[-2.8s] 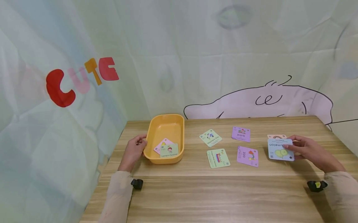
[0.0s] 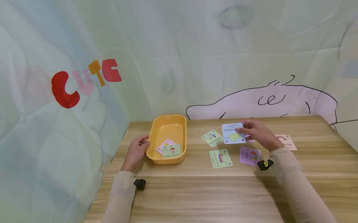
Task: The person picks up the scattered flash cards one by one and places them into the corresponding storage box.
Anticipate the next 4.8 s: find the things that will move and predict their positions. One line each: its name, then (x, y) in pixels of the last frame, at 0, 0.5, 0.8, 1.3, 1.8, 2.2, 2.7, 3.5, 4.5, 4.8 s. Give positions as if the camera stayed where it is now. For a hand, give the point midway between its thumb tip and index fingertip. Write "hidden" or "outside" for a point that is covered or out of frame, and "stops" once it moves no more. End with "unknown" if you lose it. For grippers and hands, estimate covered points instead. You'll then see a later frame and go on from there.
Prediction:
light blue muskmelon flash card: (234, 133) (226, 133) (222, 133) (215, 133) (205, 134) (198, 135) (192, 136) (186, 137) (180, 138) (178, 138)
right hand: (229, 129) (223, 130) (218, 129) (210, 129) (201, 130) (195, 131) (189, 131) (183, 133) (176, 134) (174, 134)

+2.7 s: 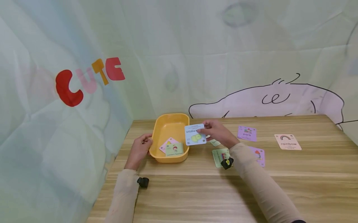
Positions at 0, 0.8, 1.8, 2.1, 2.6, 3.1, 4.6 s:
light blue muskmelon flash card: (195, 134) (189, 135) (183, 137) (181, 137) (178, 137) (175, 138) (175, 138)
right hand: (192, 130) (186, 132) (179, 133) (177, 133) (174, 133) stops

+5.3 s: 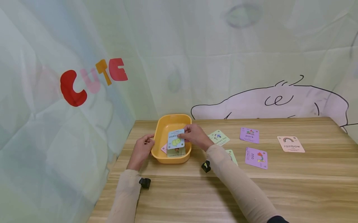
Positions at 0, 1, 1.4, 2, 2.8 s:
light blue muskmelon flash card: (176, 139) (176, 141) (175, 150) stops

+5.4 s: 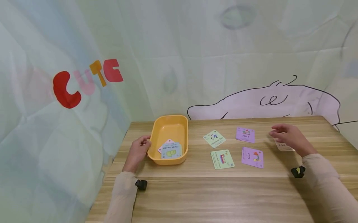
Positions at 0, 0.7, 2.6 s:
right hand: (261, 130) (270, 134) (277, 143)

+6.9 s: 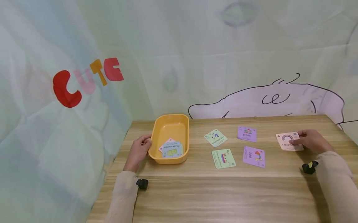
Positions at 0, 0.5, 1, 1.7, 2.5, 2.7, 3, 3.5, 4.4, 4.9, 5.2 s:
peach rainbow flash card: (290, 141) hidden hidden (281, 134) (271, 129) (267, 128) (261, 126) (248, 123) (224, 121) (206, 124) (198, 127)

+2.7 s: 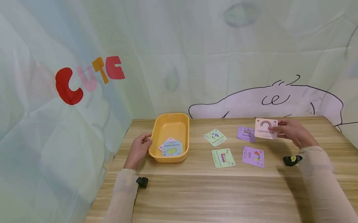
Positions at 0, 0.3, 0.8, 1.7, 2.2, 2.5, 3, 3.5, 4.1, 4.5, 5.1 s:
peach rainbow flash card: (266, 128) (260, 126) (248, 123) (224, 121) (206, 123) (198, 126) (188, 129) (181, 131) (176, 134) stops
right hand: (261, 127) (256, 125) (243, 122) (221, 120) (204, 121) (195, 124) (186, 127) (178, 129) (173, 132) stops

